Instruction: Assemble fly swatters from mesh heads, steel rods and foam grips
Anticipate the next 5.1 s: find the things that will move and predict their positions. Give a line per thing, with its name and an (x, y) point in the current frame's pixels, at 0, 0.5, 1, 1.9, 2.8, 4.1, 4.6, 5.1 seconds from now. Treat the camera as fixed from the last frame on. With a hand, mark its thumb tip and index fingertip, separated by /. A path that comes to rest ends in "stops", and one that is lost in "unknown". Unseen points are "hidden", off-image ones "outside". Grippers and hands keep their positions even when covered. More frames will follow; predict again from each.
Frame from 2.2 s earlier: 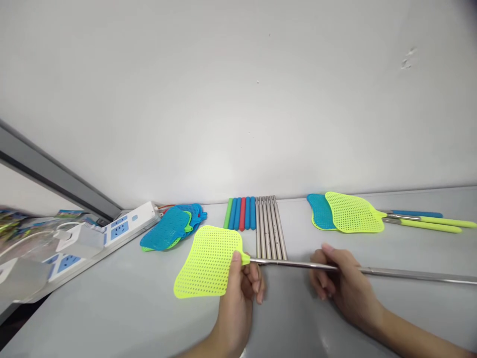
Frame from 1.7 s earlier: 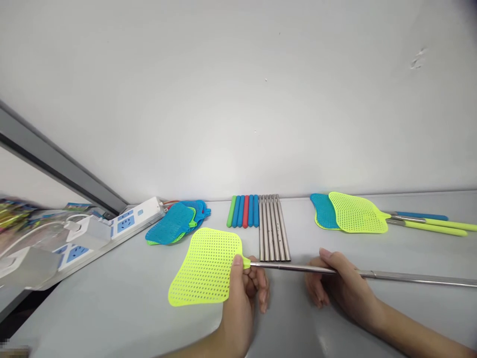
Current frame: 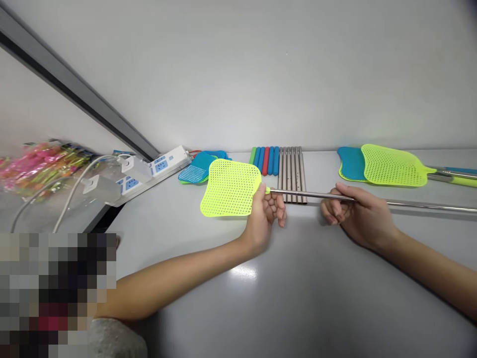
neon yellow fly swatter with steel rod and yellow grip: (339, 197) (348, 199) (353, 199) (353, 206) (351, 205) (361, 192) (348, 192) (320, 215)
left hand: (262, 182)/(281, 207) (252, 180)/(274, 201) (269, 182)/(277, 209) (281, 191)/(283, 224) (276, 188)/(291, 219) (255, 180)/(272, 195) (272, 182)/(275, 198) (294, 202)/(279, 229)
right hand: (336, 185)/(342, 214) (341, 185)/(347, 211) (344, 184)/(355, 215) (336, 191)/(343, 230) (329, 188)/(330, 223) (382, 167)/(373, 206) (348, 176)/(357, 208) (322, 199)/(331, 238)

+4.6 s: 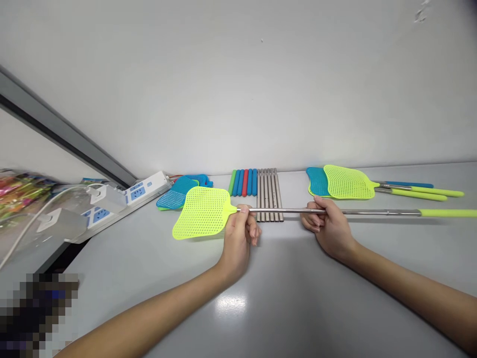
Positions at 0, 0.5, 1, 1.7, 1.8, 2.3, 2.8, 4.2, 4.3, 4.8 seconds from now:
neon yellow fly swatter with steel rod and yellow grip: (313, 211) (293, 234) (298, 240) (299, 245) (297, 241) (284, 223) (288, 231) (290, 252) (291, 251) (297, 249)
left hand: (248, 206)/(253, 221) (269, 224)/(257, 252) (275, 231)/(262, 261) (278, 233)/(271, 269) (277, 232)/(271, 266) (251, 214)/(251, 243) (271, 227)/(272, 259) (275, 239)/(275, 284) (275, 237)/(276, 282) (278, 234)/(275, 277)
right hand: (312, 196)/(323, 224) (294, 218)/(306, 255) (297, 224)/(312, 270) (295, 227)/(307, 271) (295, 225)/(307, 267) (308, 207)/(327, 234) (310, 204)/(325, 231) (299, 232)/(310, 276) (299, 232)/(307, 279) (285, 249)/(297, 285)

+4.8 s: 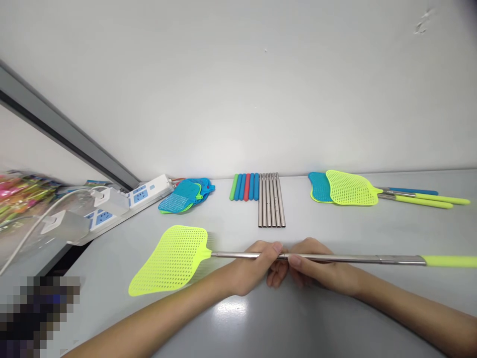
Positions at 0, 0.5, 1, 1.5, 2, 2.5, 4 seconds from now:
neon yellow fly swatter with steel rod and yellow grip: (300, 257) (298, 247) (309, 232) (305, 230) (312, 241) (314, 252) (311, 232)
left hand: (281, 241)/(277, 285) (273, 229)/(279, 266) (247, 213)/(262, 244) (255, 222)/(257, 249) (267, 237)/(260, 272) (268, 247)/(259, 277) (270, 227)/(262, 254)
right hand: (288, 256)/(300, 294) (290, 243)/(292, 275) (310, 228)/(313, 256) (310, 217)/(316, 250) (309, 223)/(316, 269) (309, 231)/(311, 282) (299, 221)/(319, 252)

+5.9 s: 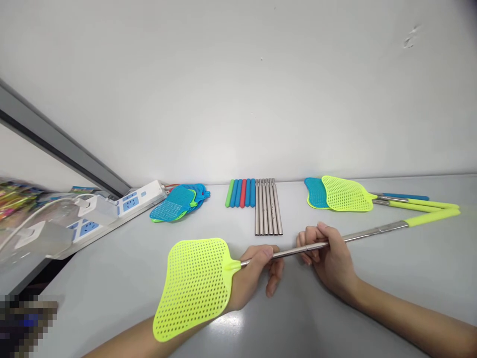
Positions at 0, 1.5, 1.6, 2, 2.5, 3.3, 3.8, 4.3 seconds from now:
neon yellow fly swatter with steel rod and yellow grip: (313, 247) (305, 254) (305, 256) (307, 261) (309, 262) (303, 264) (308, 263) (309, 258)
left hand: (272, 245)/(279, 280) (265, 245)/(278, 281) (264, 245)/(278, 282) (268, 247)/(284, 295) (276, 250)/(286, 301) (275, 250)/(285, 304) (277, 251)/(271, 306) (275, 243)/(280, 296)
right hand: (315, 223)/(322, 256) (305, 231)/(310, 283) (305, 232)/(310, 285) (304, 238)/(309, 296) (297, 241)/(300, 305) (292, 243)/(297, 306) (296, 243)/(306, 307) (294, 240)/(305, 294)

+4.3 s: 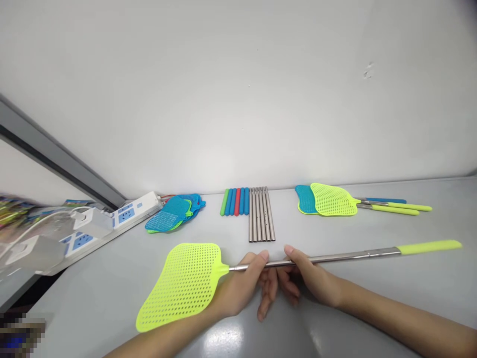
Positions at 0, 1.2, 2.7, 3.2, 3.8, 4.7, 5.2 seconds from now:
neon yellow fly swatter with steel rod and yellow grip: (298, 262) (295, 255) (292, 259) (292, 263) (293, 265) (291, 269) (292, 272)
left hand: (267, 248)/(272, 300) (271, 249)/(267, 293) (265, 252)/(270, 306) (265, 252)/(269, 309) (265, 253)/(271, 310) (268, 256)/(271, 311) (272, 262)/(272, 324)
right hand: (285, 245)/(296, 297) (299, 229)/(311, 262) (293, 238)/(307, 278) (291, 243)/(304, 286) (290, 244)/(301, 290) (287, 247)/(298, 295) (284, 251)/(300, 314)

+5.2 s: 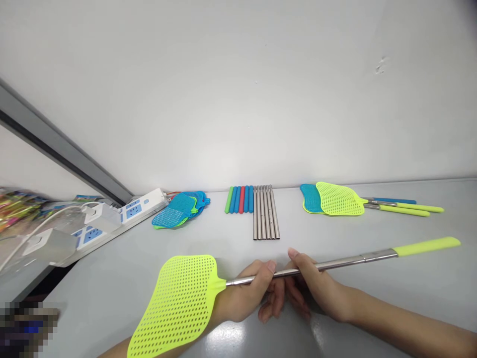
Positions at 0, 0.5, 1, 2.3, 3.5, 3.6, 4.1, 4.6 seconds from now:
neon yellow fly swatter with steel rod and yellow grip: (298, 271) (298, 272) (293, 256) (299, 252) (294, 265) (295, 266) (297, 269) (297, 276)
left hand: (278, 260)/(278, 320) (279, 259)/(278, 318) (268, 240)/(277, 288) (262, 246)/(262, 287) (263, 252)/(263, 305) (264, 253)/(264, 307) (264, 256)/(265, 307) (273, 262)/(270, 317)
right hand: (289, 249)/(306, 312) (286, 251)/(303, 314) (283, 240)/(304, 288) (309, 231)/(326, 263) (302, 242)/(293, 296) (301, 242)/(292, 296) (300, 246)/(290, 307) (291, 253)/(289, 320)

